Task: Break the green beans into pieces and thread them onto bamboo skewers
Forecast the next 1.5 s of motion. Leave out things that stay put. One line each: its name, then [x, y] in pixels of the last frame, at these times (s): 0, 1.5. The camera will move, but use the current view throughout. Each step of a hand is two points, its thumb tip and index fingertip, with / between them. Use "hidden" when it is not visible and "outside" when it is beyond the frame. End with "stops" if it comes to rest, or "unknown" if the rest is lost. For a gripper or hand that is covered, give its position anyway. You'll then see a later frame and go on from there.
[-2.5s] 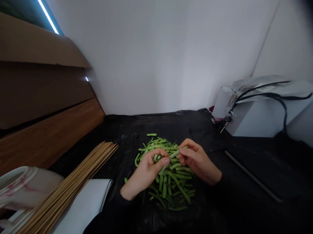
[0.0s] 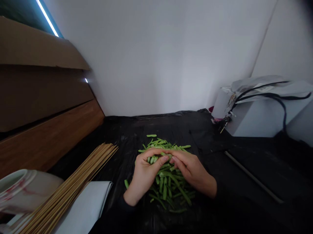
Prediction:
handful of green bean pieces: [153, 160] [146, 154]
left hand: [168, 156]/[168, 154] [159, 149]/[162, 143]
right hand: [174, 159]/[165, 156] [183, 152]/[177, 152]

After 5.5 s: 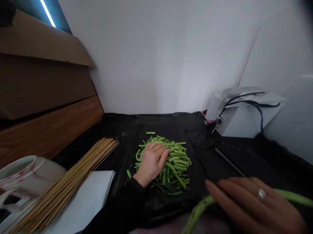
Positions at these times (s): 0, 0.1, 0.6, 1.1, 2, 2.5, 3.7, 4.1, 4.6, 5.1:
long curved green bean: hidden [216, 178] [227, 87] [191, 123] [191, 135] [188, 134] [186, 133] [186, 134] [187, 131] [191, 133]
left hand: [168, 150]/[170, 154] [168, 150]/[170, 154] [168, 150]/[170, 153] [167, 150]/[170, 153] [175, 157]/[175, 154] [167, 151]/[170, 146] [174, 156]/[170, 149] [165, 149]/[165, 146] [169, 152]/[172, 151] [170, 151]/[170, 153]

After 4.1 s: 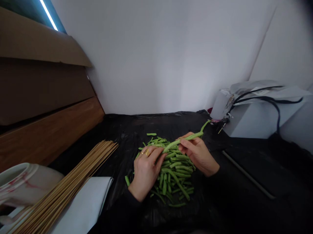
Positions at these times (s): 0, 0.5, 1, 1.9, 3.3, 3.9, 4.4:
long curved green bean: [189, 138] [190, 134] [194, 137] [194, 138] [196, 136] [200, 135] [196, 135]
left hand: [165, 154]/[165, 150] [169, 158]/[172, 157] [170, 157]/[171, 159] [165, 152]/[163, 146] [160, 149]/[161, 145] [140, 139]/[140, 135] [167, 155]/[168, 150]
right hand: [181, 140]/[182, 141] [183, 137]/[183, 139] [180, 140]/[181, 146] [178, 141]/[179, 148] [182, 137]/[185, 144] [186, 135]/[191, 141] [182, 139]/[185, 144]

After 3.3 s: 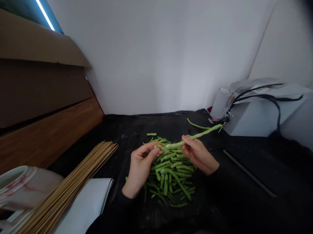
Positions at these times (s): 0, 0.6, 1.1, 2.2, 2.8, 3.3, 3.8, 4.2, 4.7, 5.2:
long curved green bean: [197, 136] [200, 135] [196, 135] [192, 135] [187, 136] [194, 134] [193, 135] [197, 132] [199, 139] [201, 140]
left hand: [160, 149]/[161, 145] [140, 140]/[139, 135] [168, 156]/[168, 150] [177, 173]/[182, 179] [159, 153]/[161, 157] [141, 144]/[145, 157] [141, 143]/[139, 145] [169, 146]/[167, 155] [175, 158]/[175, 162] [173, 155]/[172, 162]
right hand: [183, 136]/[185, 144] [186, 134]/[191, 141] [182, 139]/[185, 144] [178, 149]/[175, 146] [176, 164]/[175, 160] [185, 138]/[185, 139] [185, 141]/[182, 141] [178, 142]/[182, 147] [176, 148]/[177, 150] [184, 139]/[186, 145]

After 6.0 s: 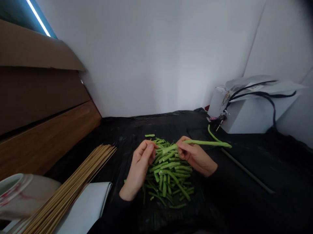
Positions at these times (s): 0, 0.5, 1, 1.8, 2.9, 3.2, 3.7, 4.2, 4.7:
long curved green bean: [201, 142] [199, 144] [198, 145] [199, 148] [202, 166] [202, 163] [205, 161] [203, 164] [203, 180]
handful of green bean pieces: hidden [154, 155] [154, 158] [156, 158] [149, 158] [145, 156] [125, 150] [147, 154] [150, 157]
left hand: [154, 144]/[158, 149] [168, 157]/[165, 158] [168, 156]/[168, 163] [168, 154]/[168, 157] [167, 151]/[164, 151] [161, 148]/[160, 148] [133, 139]/[134, 142] [160, 149]/[158, 150] [160, 152]/[160, 153]
right hand: [178, 142]/[181, 147] [181, 139]/[182, 142] [176, 148]/[183, 151] [178, 144]/[176, 146] [171, 152]/[171, 156] [171, 151]/[170, 154] [172, 150]/[172, 155] [171, 152]/[170, 156] [170, 157]/[169, 159]

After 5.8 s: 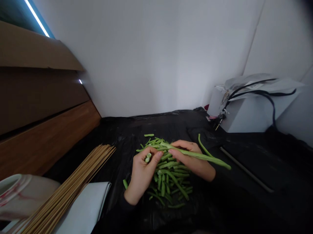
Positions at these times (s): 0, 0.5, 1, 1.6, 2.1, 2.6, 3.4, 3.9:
long curved green bean: [203, 157] [188, 137] [185, 138] [187, 142] [185, 148] [186, 145] [186, 144] [193, 160]
handful of green bean pieces: [148, 158] [142, 154] [155, 164] [153, 158] [142, 152] [132, 148] [144, 154] [151, 159]
left hand: [162, 153]/[160, 160] [158, 150]/[155, 160] [174, 172]/[169, 171] [167, 156]/[165, 159] [154, 146]/[154, 146] [142, 141]/[144, 141] [161, 151]/[158, 151] [161, 154]/[160, 158]
right hand: [170, 151]/[168, 150] [179, 140]/[178, 141] [174, 149]/[174, 152] [180, 143]/[176, 144] [171, 153]/[167, 149] [174, 150]/[171, 145] [175, 148]/[172, 145] [167, 158]/[165, 158]

